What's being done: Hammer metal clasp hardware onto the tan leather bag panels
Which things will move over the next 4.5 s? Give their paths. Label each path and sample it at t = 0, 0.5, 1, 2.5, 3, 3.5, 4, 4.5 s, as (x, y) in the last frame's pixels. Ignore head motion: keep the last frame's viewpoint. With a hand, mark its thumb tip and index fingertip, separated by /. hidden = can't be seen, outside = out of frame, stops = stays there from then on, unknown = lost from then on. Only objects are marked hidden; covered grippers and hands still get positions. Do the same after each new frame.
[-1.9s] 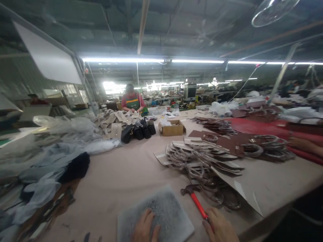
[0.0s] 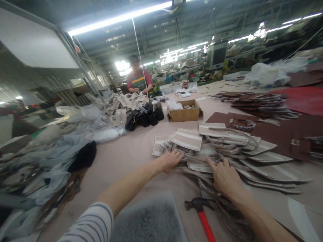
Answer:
stack of tan leather panels with handles: (178, 145) (156, 146) (144, 150) stops
long tan fabric strip: (194, 173) (181, 176) (168, 183) stops
left hand: (168, 170)/(186, 155) (147, 172)/(158, 157) (142, 178)/(149, 158) (129, 180)/(130, 175) (131, 183)/(133, 174) (131, 183)/(134, 177) (131, 178)/(133, 168) (135, 176)/(138, 171)
right hand: (219, 172)/(207, 157) (220, 170)/(208, 156) (210, 165)/(207, 157) unknown

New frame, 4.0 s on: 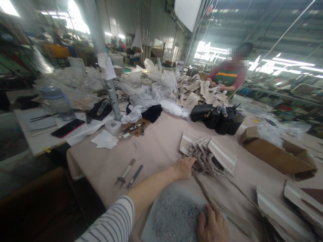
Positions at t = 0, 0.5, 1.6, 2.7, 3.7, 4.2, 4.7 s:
stack of tan leather panels with handles: (207, 154) (207, 154) (212, 156) (211, 158) (208, 161) stops
long tan fabric strip: (217, 202) (217, 202) (217, 202) (206, 196) (216, 241) outside outside
left hand: (190, 169)/(195, 162) (195, 171)/(198, 169) (212, 176)/(216, 172) (209, 173)/(206, 176) (233, 214)/(259, 204) outside outside
right hand: (202, 212)/(203, 206) (203, 213)/(204, 206) (204, 215)/(202, 206) (230, 196)/(237, 186) unknown

